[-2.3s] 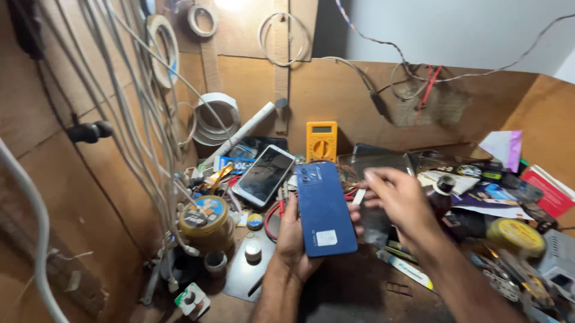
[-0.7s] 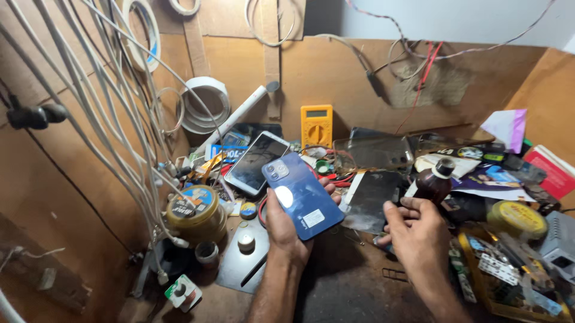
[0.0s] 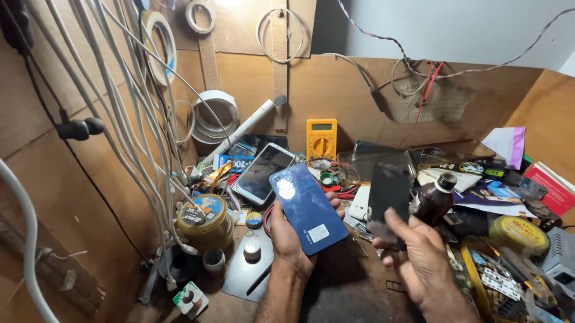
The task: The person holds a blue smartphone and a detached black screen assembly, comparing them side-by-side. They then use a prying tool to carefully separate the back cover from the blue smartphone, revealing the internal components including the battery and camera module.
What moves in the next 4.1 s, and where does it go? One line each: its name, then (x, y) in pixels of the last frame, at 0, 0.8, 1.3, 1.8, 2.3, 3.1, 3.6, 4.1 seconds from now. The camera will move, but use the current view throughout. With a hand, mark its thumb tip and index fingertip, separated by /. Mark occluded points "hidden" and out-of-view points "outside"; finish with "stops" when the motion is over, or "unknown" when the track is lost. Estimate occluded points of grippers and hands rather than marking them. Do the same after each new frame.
blue smartphone: (308, 208) (317, 210) (318, 210) (318, 211) (318, 210) (320, 213) (317, 214) (311, 211)
black phone screen assembly: (389, 199) (390, 175) (389, 176) (390, 176) (381, 177) (375, 191) (361, 198) (359, 194)
left hand: (280, 195)/(318, 186) (282, 197)/(325, 191) (283, 195)/(331, 194) (283, 194)/(333, 193) (283, 193)/(332, 192) (291, 194)/(331, 193) (286, 190)/(323, 195) (278, 191)/(314, 190)
right hand: (390, 214)/(384, 216) (351, 206)/(352, 213) (351, 208)/(352, 215) (352, 209)/(351, 212) (349, 212)/(349, 215) (353, 220)/(351, 224) (355, 217)/(353, 219) (352, 223)/(377, 200)

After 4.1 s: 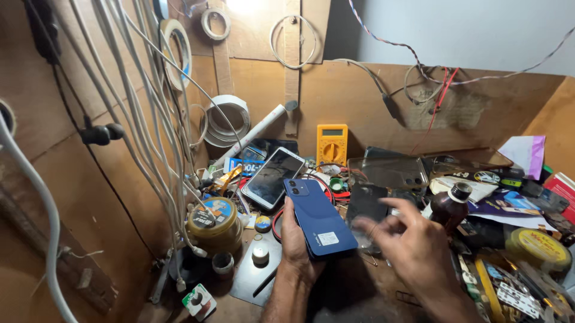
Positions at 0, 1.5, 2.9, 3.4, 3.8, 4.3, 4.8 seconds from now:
blue smartphone: (319, 216) (324, 220) (332, 213) (335, 219) stops
left hand: (286, 195)/(322, 194) (305, 194)/(324, 204) (325, 203)/(303, 179) (331, 208)/(315, 177) stops
right hand: (360, 229)/(387, 206) (346, 228)/(340, 211) (346, 225)/(335, 205) (344, 222)/(334, 204) (345, 221)/(337, 205) (346, 218)/(342, 205) (345, 217)/(341, 205)

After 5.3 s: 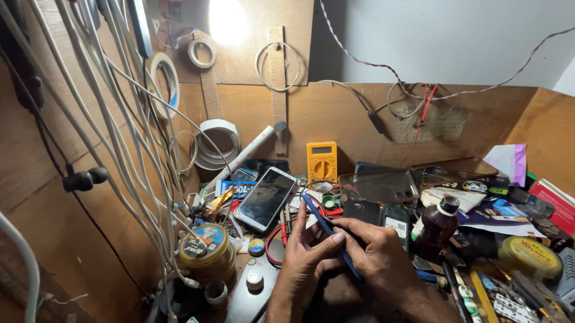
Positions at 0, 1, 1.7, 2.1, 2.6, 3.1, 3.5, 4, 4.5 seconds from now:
blue smartphone: (333, 236) (350, 232) (332, 232) (333, 234) (335, 236) (336, 236) (337, 242) (347, 245) (352, 252)
left hand: (338, 238)/(307, 197) (326, 220)/(312, 201) (330, 225)/(302, 198) (329, 227)/(309, 199) (331, 229)/(306, 200) (331, 229)/(307, 202) (320, 226)/(316, 200) (330, 232)/(324, 203) (321, 222)/(330, 203)
right hand: (341, 235)/(335, 220) (355, 214)/(345, 209) (338, 233)/(330, 216) (339, 233)/(333, 224) (341, 234)/(338, 226) (340, 234)/(336, 227) (344, 223)/(342, 220) (341, 227)/(348, 224) (342, 226)/(345, 227)

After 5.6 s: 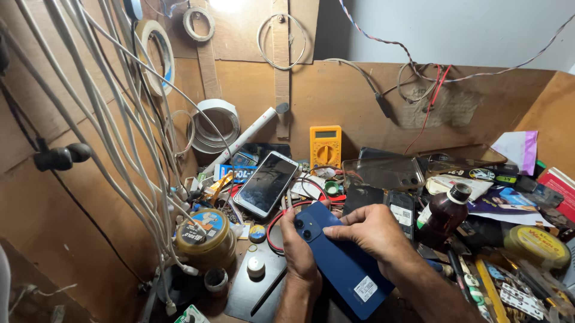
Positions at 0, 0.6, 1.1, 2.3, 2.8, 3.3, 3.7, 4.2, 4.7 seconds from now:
right hand: (328, 232)/(334, 231) (329, 230)/(334, 231) (331, 229)/(333, 228) (332, 230)/(335, 237) (337, 234)/(335, 234) (341, 233)/(337, 236) (341, 233)/(337, 235) (336, 236)/(339, 234) (333, 233)/(335, 234)

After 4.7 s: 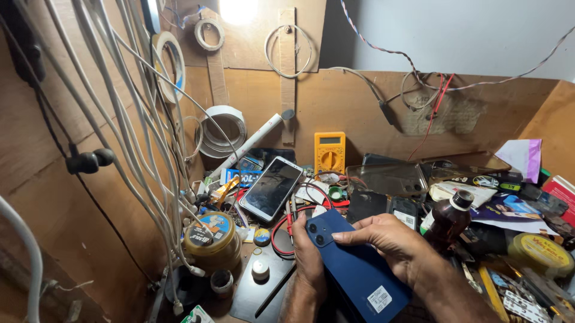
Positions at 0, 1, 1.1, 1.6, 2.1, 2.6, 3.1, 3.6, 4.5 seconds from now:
blue smartphone: (357, 266) (359, 265) (359, 265) (356, 264) (354, 265) (352, 261) (351, 257) stops
right hand: (338, 237)/(340, 238) (343, 236)/(340, 235) (342, 235)/(339, 235) (340, 234)/(342, 235) (341, 233)/(340, 237) (350, 221)/(346, 226) (344, 228)/(339, 232) (346, 232)/(338, 231) (349, 231)/(339, 231)

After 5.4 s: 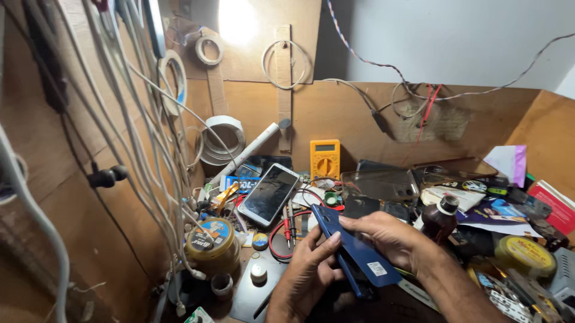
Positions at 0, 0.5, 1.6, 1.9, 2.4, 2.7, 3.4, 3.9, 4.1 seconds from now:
blue smartphone: (353, 249) (339, 248) (344, 252) (342, 250) stops
left hand: (337, 237)/(343, 220) (337, 237)/(329, 211) (337, 236)/(323, 210) (337, 235)/(322, 208) (339, 233)/(324, 206) (342, 238)/(318, 209) (351, 254)/(311, 213) (348, 256)/(310, 212) (347, 256)/(311, 210)
right hand: (344, 219)/(340, 237) (341, 250)/(334, 229) (341, 232)/(344, 229) (344, 233)/(343, 231) (347, 234)/(351, 235) (345, 233)/(341, 227) (339, 236)/(341, 235) (337, 235)/(334, 228) (339, 235)/(333, 227)

